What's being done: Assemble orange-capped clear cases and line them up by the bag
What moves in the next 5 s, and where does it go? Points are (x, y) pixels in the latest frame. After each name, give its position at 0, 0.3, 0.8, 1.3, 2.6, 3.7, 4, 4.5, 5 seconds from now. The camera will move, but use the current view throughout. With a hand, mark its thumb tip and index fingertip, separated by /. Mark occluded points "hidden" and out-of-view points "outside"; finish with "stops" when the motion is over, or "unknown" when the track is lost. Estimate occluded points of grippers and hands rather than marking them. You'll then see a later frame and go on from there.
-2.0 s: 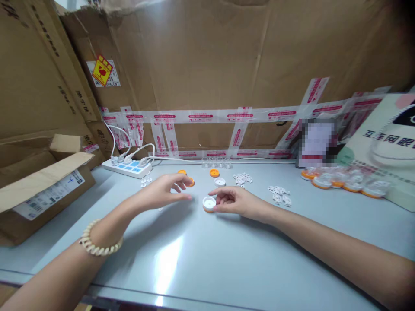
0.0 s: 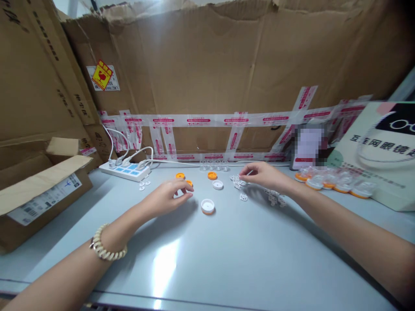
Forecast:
white plastic lens holder frame: (239, 177) (218, 183) (211, 198) (209, 200) (198, 184) (206, 193) (204, 194) (205, 195) (206, 197)
left hand: (191, 194)/(194, 194) (203, 195)/(207, 186) (209, 202)/(211, 198) (213, 207)/(210, 199) (196, 189)/(197, 184) (207, 198)/(212, 192) stops
right hand: (239, 180)/(240, 180) (220, 182)/(221, 183) (211, 191)/(212, 195) (210, 198)/(212, 203) (259, 185)/(260, 183) (211, 191)/(207, 193) (212, 192)/(207, 193) (209, 196)/(211, 195) (210, 196)/(210, 197)

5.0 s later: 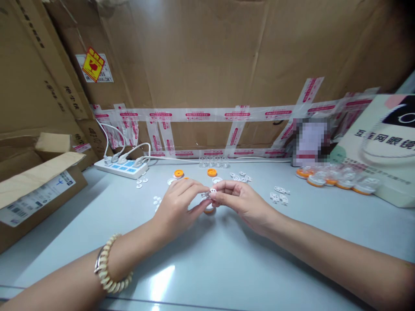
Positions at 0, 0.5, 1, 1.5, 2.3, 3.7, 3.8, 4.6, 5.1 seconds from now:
small white perforated lens basket: (245, 194) (245, 194) (245, 194) (245, 194) (245, 194) (228, 178) (226, 174) (219, 180) (214, 188)
left hand: (209, 199)/(211, 193) (204, 195)/(209, 193) (205, 199)/(208, 193) (205, 199)/(208, 192) (202, 197)/(205, 190) (202, 195)/(203, 189) (201, 194)/(203, 188) (203, 196)/(206, 190) (205, 196)/(204, 191)
right hand: (210, 194)/(210, 195) (210, 195)/(205, 186) (209, 192)/(210, 197) (229, 187)/(230, 187) (281, 193)/(283, 189) (224, 180)/(223, 178) (225, 176)/(225, 173) (217, 185)/(214, 178) (211, 193)/(209, 187)

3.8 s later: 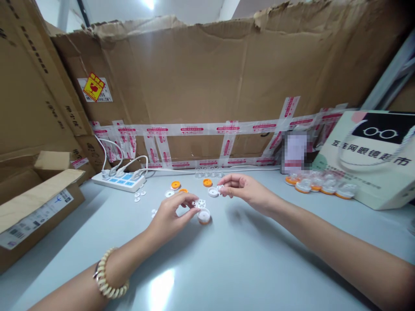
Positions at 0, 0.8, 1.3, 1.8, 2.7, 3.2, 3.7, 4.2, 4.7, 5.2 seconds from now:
small white perforated lens basket: (219, 188) (212, 195) (208, 202) (207, 206) stops
left hand: (197, 208)/(199, 202) (199, 210)/(202, 203) (201, 210)/(200, 204) (205, 213)/(201, 206) (203, 207)/(200, 206) (201, 212)/(202, 206) (200, 210)/(206, 202) stops
right hand: (218, 190)/(218, 187) (211, 200)/(208, 192) (206, 207)/(204, 201) (204, 210)/(203, 203) (201, 213)/(205, 204) (203, 206)/(202, 210) (207, 201)/(200, 204) stops

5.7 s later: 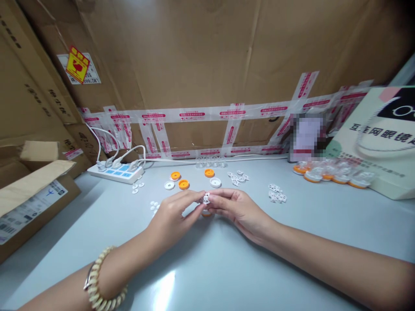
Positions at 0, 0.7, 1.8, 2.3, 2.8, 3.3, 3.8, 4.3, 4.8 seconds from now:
white plastic lens holder frame: (206, 199) (211, 189) (207, 203) (207, 204) (208, 204) (207, 204) (207, 204) (208, 203) (214, 192)
small white perforated lens basket: (206, 198) (212, 188) hidden hidden hidden hidden hidden hidden hidden
clear plastic case cup: (224, 164) (224, 164) (224, 164) (224, 164) (224, 164) (224, 153) (205, 201) (207, 203) (212, 193)
left hand: (203, 206)/(211, 198) (208, 215)/(204, 199) (212, 214)/(208, 192) (211, 215)/(207, 191) (210, 215)/(207, 195) (210, 216)/(207, 195) (211, 217)/(209, 195) (211, 218)/(207, 200) (215, 208)/(213, 197)
right hand: (208, 197)/(202, 197) (212, 190)/(211, 184) (208, 204)/(203, 204) (209, 205)/(203, 205) (229, 157)/(229, 154) (222, 157)/(226, 150) (208, 205)/(205, 196) (209, 207)/(206, 200) (218, 197)/(219, 186)

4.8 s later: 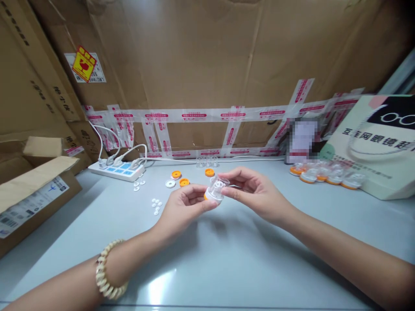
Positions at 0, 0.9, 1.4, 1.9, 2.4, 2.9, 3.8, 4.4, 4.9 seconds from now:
orange and white round case base: (212, 198) (215, 201) (213, 202) (213, 205) (213, 207) (207, 189) (211, 197) (254, 161) (295, 176)
white plastic lens holder frame: (217, 187) (219, 191) (217, 193) (217, 191) (216, 195) (203, 178) (204, 186) (259, 156) hidden
clear plastic case cup: (218, 186) (219, 188) (218, 190) (216, 191) (216, 194) (202, 178) (204, 186) (261, 155) hidden
left hand: (218, 203)/(215, 193) (220, 204)/(215, 200) (223, 208)/(215, 204) (211, 201)/(218, 205) (214, 205)/(222, 204) (205, 188)/(210, 182) (211, 194)/(216, 189) (203, 193)/(206, 186) (156, 157)/(158, 153)
right hand: (222, 192)/(222, 182) (221, 190)/(226, 188) (219, 193)/(231, 194) (223, 190)/(228, 188) (219, 193)/(224, 193) (219, 185)/(216, 180) (214, 199)/(212, 196) (250, 163)/(254, 159) (295, 176)/(293, 172)

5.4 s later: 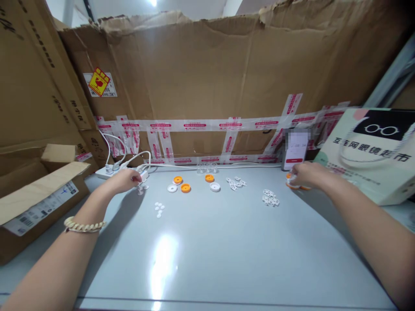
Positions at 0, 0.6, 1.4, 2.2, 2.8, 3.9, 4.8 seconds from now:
small white plastic gear disc: (141, 184) (166, 193) (216, 210) stops
round orange cap: (178, 180) (178, 180) (178, 180) (186, 177) (192, 174) (212, 211) (212, 211)
left hand: (138, 184)/(141, 185) (201, 193)/(202, 197) (178, 188)/(175, 179) (194, 189)/(189, 184) (194, 179)/(192, 171) (183, 193)/(184, 190) (158, 204)/(159, 203)

